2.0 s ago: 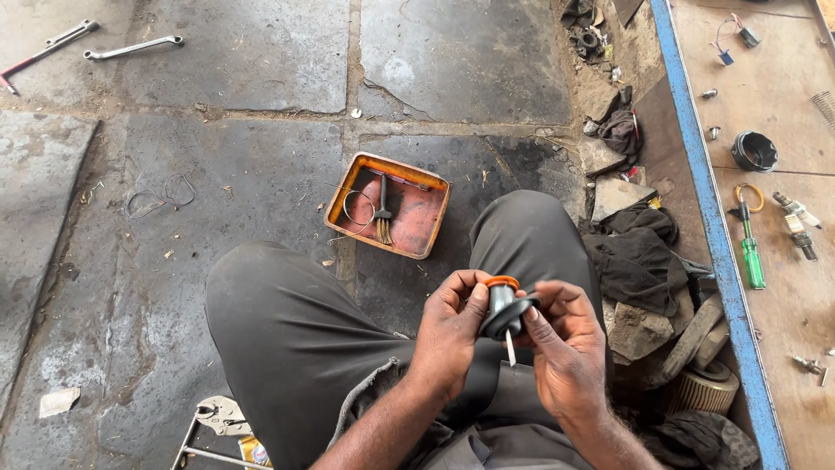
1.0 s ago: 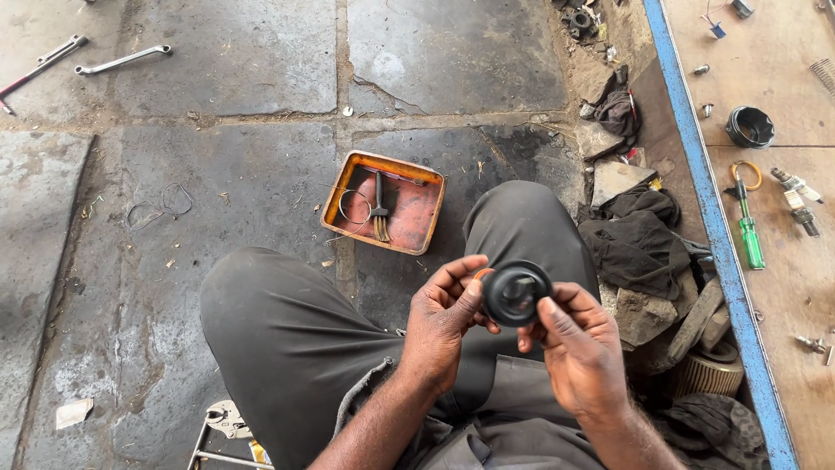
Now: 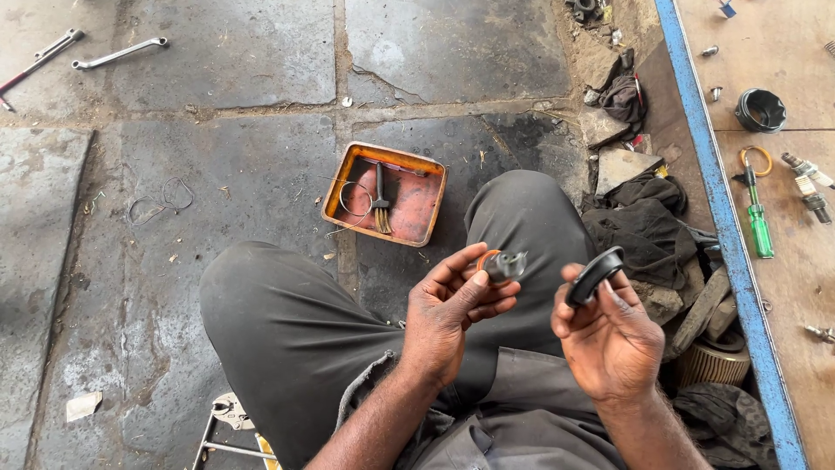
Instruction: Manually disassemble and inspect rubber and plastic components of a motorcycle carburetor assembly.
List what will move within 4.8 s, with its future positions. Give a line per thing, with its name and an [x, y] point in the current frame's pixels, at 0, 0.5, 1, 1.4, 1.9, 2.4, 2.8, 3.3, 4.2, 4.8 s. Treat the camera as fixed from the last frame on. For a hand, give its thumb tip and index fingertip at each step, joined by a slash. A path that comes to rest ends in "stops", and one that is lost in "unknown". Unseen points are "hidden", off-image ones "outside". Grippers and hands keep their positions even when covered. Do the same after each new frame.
black rubber diaphragm ring: [594, 277] [577, 281] [579, 301] [597, 329] [593, 315] [563, 317] [571, 306] [559, 309] [540, 351] [523, 316]
carburetor slide with orange rim and needle: [502, 266] [524, 279] [521, 292] [518, 297] [504, 299] [504, 297] [523, 356] [499, 317] [516, 313] [530, 330]
left hand: [481, 274]/[487, 252] [502, 296]/[495, 250] [502, 297]/[503, 264] [501, 299]/[506, 269] [493, 296]/[505, 270] [493, 294]/[502, 271] [514, 344]/[534, 294] [493, 305]/[510, 281] [499, 306]/[509, 288] [502, 310]/[514, 294]
right hand: [613, 289]/[595, 273] [594, 286]/[572, 273] [595, 301]/[578, 285] [620, 313]/[601, 297] [629, 288]/[618, 292] [599, 294]/[586, 289] [594, 285]/[596, 273] [597, 288]/[585, 278] [574, 323]/[569, 308] [551, 301]/[556, 288]

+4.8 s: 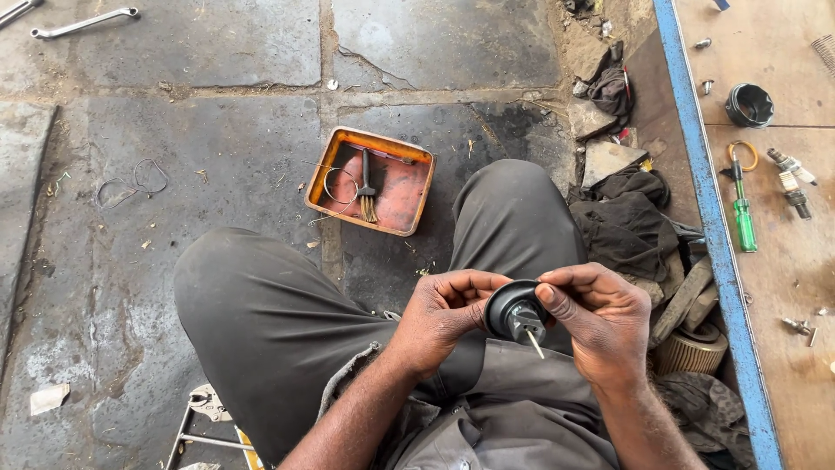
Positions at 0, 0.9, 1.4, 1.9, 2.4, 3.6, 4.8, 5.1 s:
black rubber diaphragm ring: [517, 307] [513, 285] [538, 289] [545, 301] [555, 311] [526, 284] [508, 310] [500, 319]
carburetor slide with orange rim and needle: [524, 321] [518, 305] [536, 320] [549, 332] [556, 347] [551, 309] [516, 340] [500, 338]
left hand: [496, 302]/[508, 285] [498, 289]/[508, 278] [518, 294]/[523, 288] [527, 304]/[532, 296] [532, 315]/[543, 315] [514, 290]/[513, 291] [498, 306]/[486, 293] [491, 324]/[487, 308]
right hand: [545, 292]/[550, 278] [538, 292]/[534, 278] [556, 304]/[550, 285] [571, 312]/[564, 302] [570, 311]/[574, 302] [520, 329]/[553, 287] [518, 338]/[510, 328] [521, 361]/[504, 344]

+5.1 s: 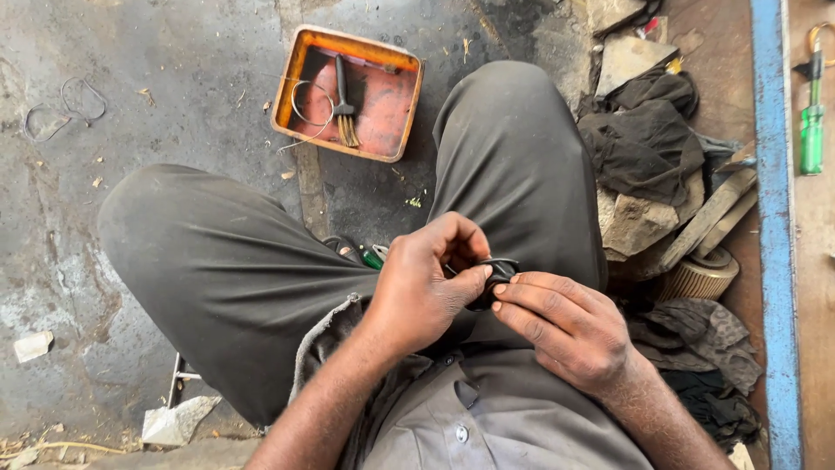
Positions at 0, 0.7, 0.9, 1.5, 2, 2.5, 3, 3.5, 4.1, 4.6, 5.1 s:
black rubber diaphragm ring: [498, 272] [491, 281] [486, 282] [483, 286] [481, 287] [478, 286] [482, 282] [479, 282] [474, 273] [484, 280] [485, 285]
carburetor slide with orange rim and needle: [498, 292] [509, 305] [504, 305] [516, 310] [510, 310] [504, 315] [511, 309] [505, 309] [503, 303] [524, 306] [529, 304]
left hand: [488, 277]/[484, 258] [485, 285]/[470, 270] [483, 294]/[468, 278] [482, 312]/[465, 275] [475, 319]/[459, 283] [474, 318]/[466, 282] [475, 312]/[466, 302] [467, 310]/[463, 298] [475, 303]/[474, 280] [482, 314]/[473, 294] [485, 324]/[479, 291]
right hand: [521, 317]/[503, 301] [508, 311]/[502, 305] [503, 316]/[501, 309] [495, 322]/[520, 292] [486, 321]/[512, 293] [486, 330]/[510, 301] [479, 327]/[528, 287] [478, 324]/[517, 289] [481, 317]/[520, 285] [491, 330]/[543, 284] [508, 330]/[548, 282]

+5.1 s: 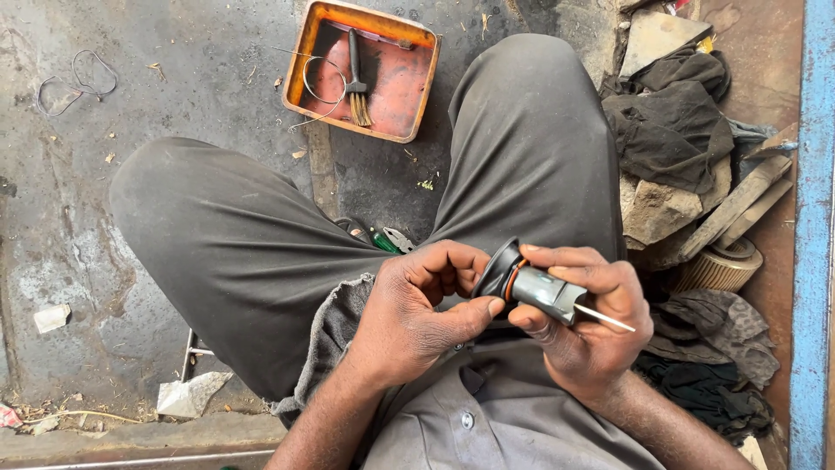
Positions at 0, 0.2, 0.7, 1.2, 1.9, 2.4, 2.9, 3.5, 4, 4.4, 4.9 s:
black rubber diaphragm ring: [498, 272] [504, 260] [481, 254] [488, 248] [488, 237] [479, 228] [478, 223] [487, 227] [481, 239] [490, 252] [484, 258]
carburetor slide with orange rim and needle: [544, 292] [550, 283] [529, 258] [534, 241] [536, 235] [523, 227] [515, 246] [519, 259] [519, 267] [515, 273] [521, 257]
left hand: [497, 311]/[492, 278] [507, 307]/[498, 280] [488, 280]/[480, 264] [490, 273]/[481, 267] [499, 271]/[479, 256] [489, 263]/[472, 231] [474, 261]/[459, 239] [474, 264]/[468, 245] [464, 268]/[455, 252] [487, 301]/[468, 192] [497, 299]/[499, 215]
right hand: [521, 318]/[565, 270] [521, 313]/[573, 267] [523, 296]/[510, 227] [533, 279]/[523, 219] [536, 272]/[531, 216] [524, 245]/[537, 213] [504, 269]/[531, 222] [523, 276]/[532, 251] [545, 270]/[549, 261] [550, 299]/[535, 295] [511, 280]/[535, 231]

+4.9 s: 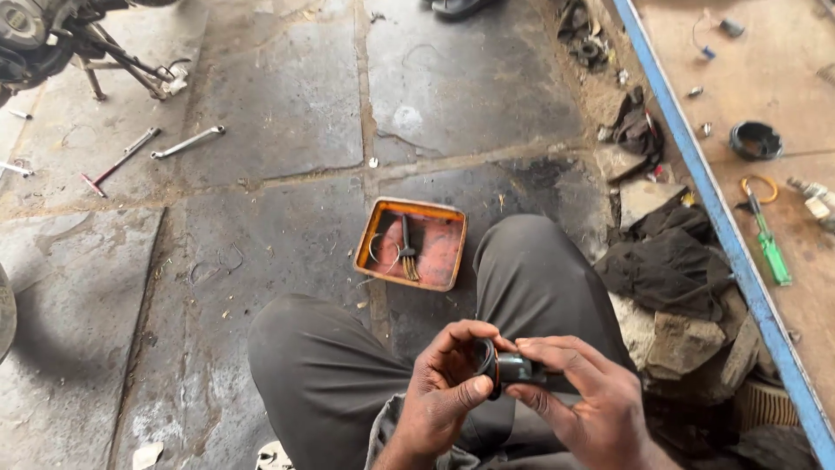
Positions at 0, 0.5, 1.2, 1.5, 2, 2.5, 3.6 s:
black rubber diaphragm ring: [487, 367] [490, 360] [495, 351] [496, 358] [503, 350] stops
left hand: [492, 392]/[495, 334] [482, 384]/[466, 330] [487, 370]/[485, 360] [490, 374]/[489, 364] [497, 377]/[490, 364] [495, 367]/[489, 360] [495, 363]/[494, 345]
right hand: [514, 390]/[526, 347] [522, 391]/[529, 369] [523, 391]/[529, 369] [524, 392]/[535, 363] [519, 389]/[524, 363] [516, 389]/[519, 363] [521, 390]/[534, 359]

